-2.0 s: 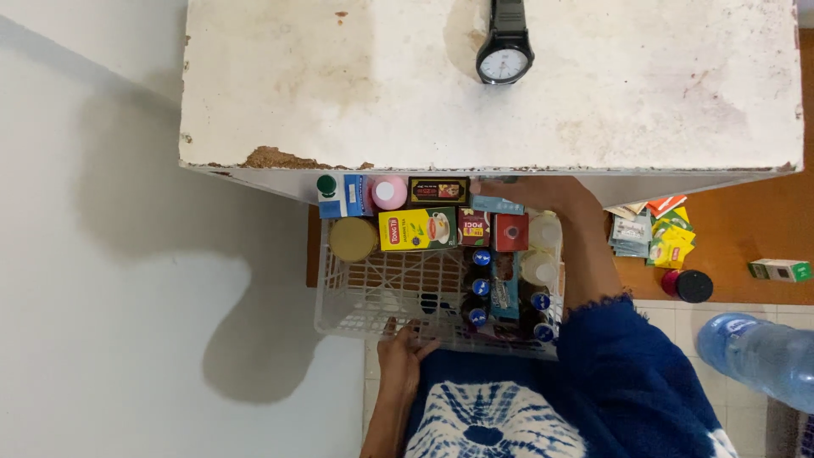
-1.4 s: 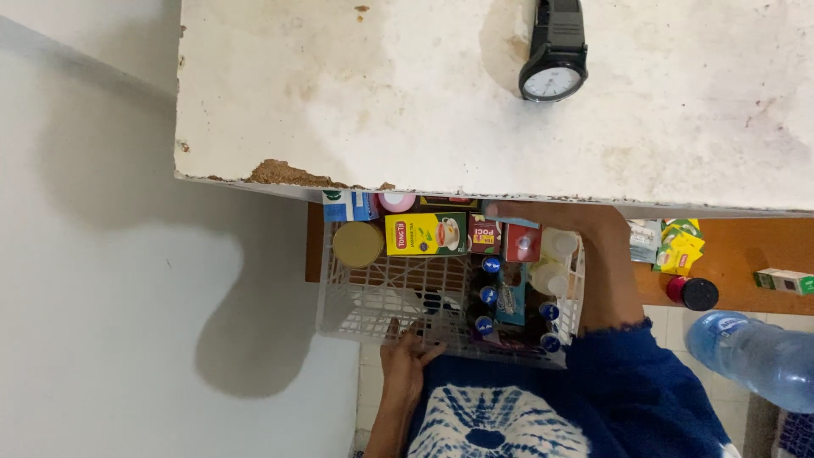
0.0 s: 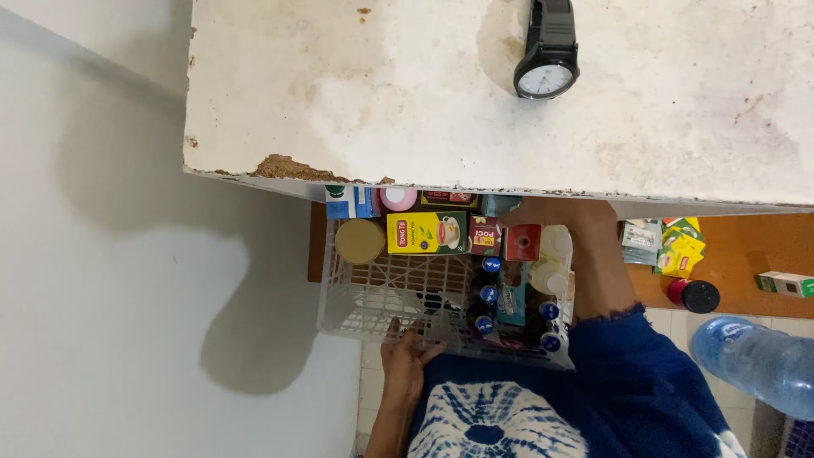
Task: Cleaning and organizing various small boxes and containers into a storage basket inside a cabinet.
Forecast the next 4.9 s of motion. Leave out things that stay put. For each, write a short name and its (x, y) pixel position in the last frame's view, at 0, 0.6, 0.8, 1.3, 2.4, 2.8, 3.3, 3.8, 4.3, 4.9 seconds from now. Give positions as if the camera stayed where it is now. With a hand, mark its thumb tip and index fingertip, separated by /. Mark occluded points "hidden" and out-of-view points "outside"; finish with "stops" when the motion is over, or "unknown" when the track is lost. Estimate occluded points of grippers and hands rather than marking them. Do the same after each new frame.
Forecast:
white plastic storage basket: (443, 280) (443, 279) (443, 280) (442, 281) (441, 276) (445, 275) (446, 272) (444, 271) (444, 270) (443, 263)
right hand: (501, 228)/(517, 181) (497, 232)/(518, 191) (497, 232)/(516, 187) (492, 232)/(506, 179) (490, 229)/(514, 198) (507, 230)/(524, 201) (487, 253)/(502, 217) (486, 231)/(501, 194) (499, 217)/(525, 193) (503, 289)/(502, 261)

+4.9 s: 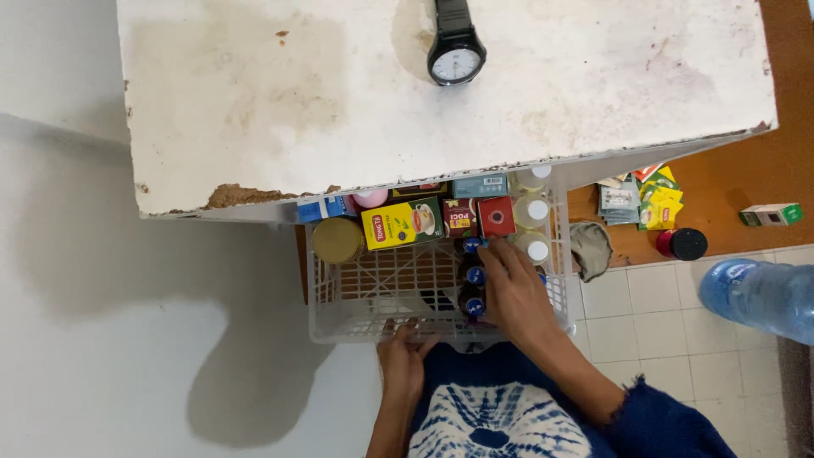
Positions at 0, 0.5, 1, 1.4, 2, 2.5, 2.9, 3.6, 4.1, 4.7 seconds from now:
white plastic storage basket: (435, 261) (435, 258) (436, 243) (436, 235) (438, 223) (439, 220) (436, 218) (436, 216) (438, 216) (441, 201)
left hand: (409, 326)/(396, 314) (411, 325)/(393, 315) (410, 309)/(400, 297) (411, 286)/(400, 282) (408, 249)/(407, 256) (412, 239)/(407, 232) (412, 236)/(408, 228) (412, 236)/(405, 230) (413, 237)/(408, 231) (405, 233)/(410, 227)
right hand: (491, 275)/(485, 248) (492, 240)/(484, 217) (493, 259)/(488, 234) (498, 301)/(496, 286) (496, 295)/(492, 278) (494, 293)/(492, 277) (465, 213)/(480, 199) (469, 227)/(481, 212) (479, 273)/(485, 259) (454, 265)/(461, 256)

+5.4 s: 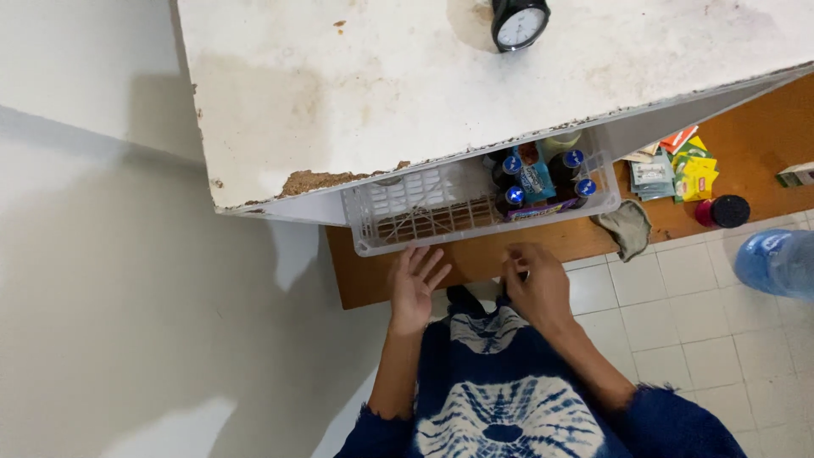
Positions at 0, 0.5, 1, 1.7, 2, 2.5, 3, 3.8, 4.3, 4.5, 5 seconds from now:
small green and white box: (797, 176) (797, 176) (797, 176) (806, 171) (773, 193) (577, 292) (533, 289) (575, 325) (570, 307) (565, 301) (602, 328)
grey wiping cloth: (627, 228) (627, 228) (627, 228) (627, 228) (627, 228) (606, 220) (572, 276) (571, 287) (601, 313) (581, 311) (602, 283)
left hand: (404, 253)/(415, 244) (481, 264)/(487, 256) (618, 263)/(606, 260) (666, 245)/(651, 240) (678, 223)/(662, 218) (568, 269)/(570, 274) (521, 265)/(535, 265) (562, 282)/(575, 269) (553, 286)/(575, 284) (550, 289)/(579, 279) (575, 290)/(608, 303)
right hand: (505, 261)/(508, 248) (572, 257)/(578, 247) (744, 238)/(748, 236) (791, 173)/outside (770, 202)/(787, 184) (609, 239)/(618, 213) (596, 307)/(591, 291) (595, 288)/(584, 259) (624, 318)/(607, 298) (602, 345)/(589, 313) (625, 301)/(616, 277)

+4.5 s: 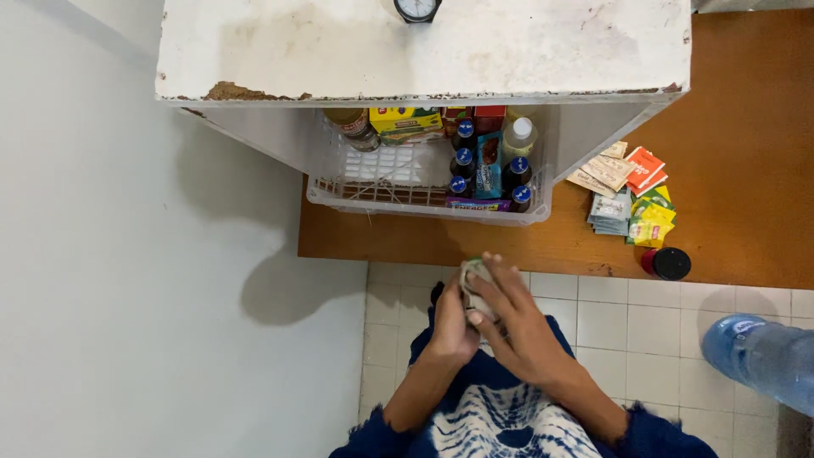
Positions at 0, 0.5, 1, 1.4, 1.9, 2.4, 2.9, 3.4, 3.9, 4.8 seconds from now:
small green and white box: (473, 282) (493, 311) (466, 290) (447, 276) (435, 302) (448, 296) (477, 305) (509, 316) (497, 271) (492, 251)
grey wiping cloth: (478, 290) (505, 272) (454, 303) (453, 311) (448, 258) (439, 271) (474, 285) (539, 292) (539, 282) (539, 303)
left hand: (459, 267)/(489, 265) (475, 269)/(503, 288) (452, 274)/(473, 276) (433, 263)/(463, 271) (440, 276)/(455, 283) (427, 272)/(456, 263) (456, 276)/(484, 289) (511, 297)/(524, 301) (484, 263)/(499, 264) (512, 260)/(479, 242)
right hand: (479, 318)/(470, 283) (508, 283)/(507, 261) (463, 321)/(446, 293) (453, 318)/(440, 308) (456, 270)/(445, 247) (421, 300)/(433, 260) (469, 290)/(471, 269) (517, 278)/(529, 267) (546, 299)/(535, 273) (561, 294)/(545, 277)

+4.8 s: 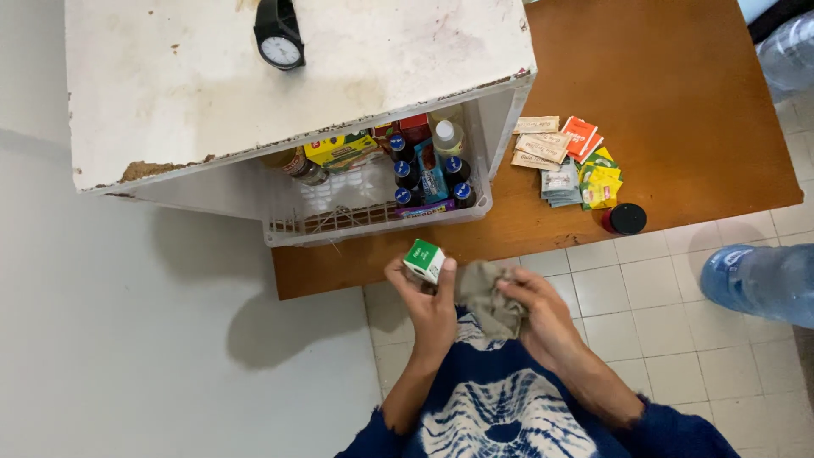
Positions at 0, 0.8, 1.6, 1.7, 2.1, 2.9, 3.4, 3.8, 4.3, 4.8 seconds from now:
white plastic storage basket: (375, 181) (375, 181) (375, 181) (375, 181) (406, 199) (396, 213) (408, 216) (407, 216) (403, 218) (400, 218)
small green and white box: (425, 261) (477, 272) (439, 271) (419, 271) (351, 269) (320, 240) (320, 235) (308, 228) (312, 224) (316, 228)
grey wiping cloth: (491, 296) (525, 235) stops
left hand: (448, 264)/(417, 254) (478, 265)/(474, 253) (450, 290)/(424, 255) (398, 284)/(374, 257) (332, 239)/(346, 234) (336, 252)/(350, 249) (355, 266)/(359, 263) stops
right hand: (506, 284)/(490, 271) (527, 239)/(522, 225) (437, 275)/(446, 245) (418, 270)/(429, 240) (354, 277)/(364, 248) (322, 252)/(331, 223) (318, 240)/(327, 220) (307, 239)/(318, 220) (309, 232)/(325, 234) (317, 233)/(324, 229)

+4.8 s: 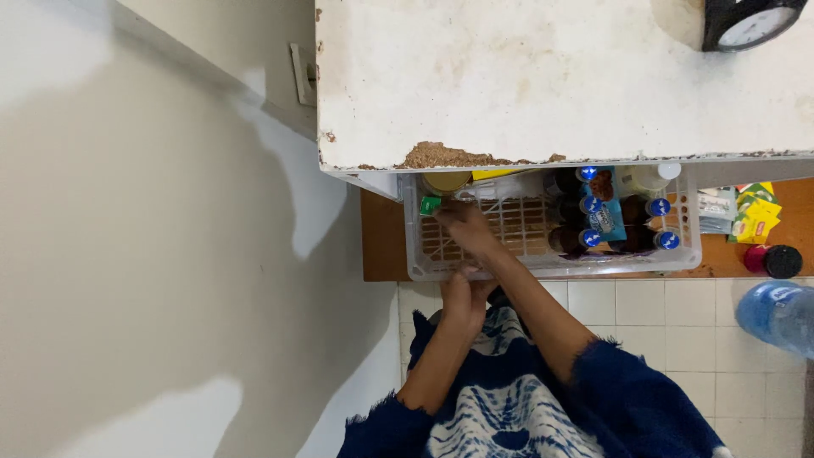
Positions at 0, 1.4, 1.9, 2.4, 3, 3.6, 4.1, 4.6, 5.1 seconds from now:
left hand: (474, 265)/(476, 259) (473, 266)/(476, 256) (464, 261)/(466, 260) (461, 260)/(463, 258) (461, 264)/(465, 258) (459, 260)/(469, 261) (461, 264)/(467, 269) (543, 291)/(534, 277) (649, 332)/(649, 317)
right hand: (437, 214)/(436, 208) (445, 231)/(441, 212) (534, 270)/(532, 255) (628, 274)/(608, 274) (630, 270)/(618, 279) (632, 277)/(620, 287) (638, 276)/(622, 284) (636, 283)/(622, 286) (689, 311)/(686, 308)

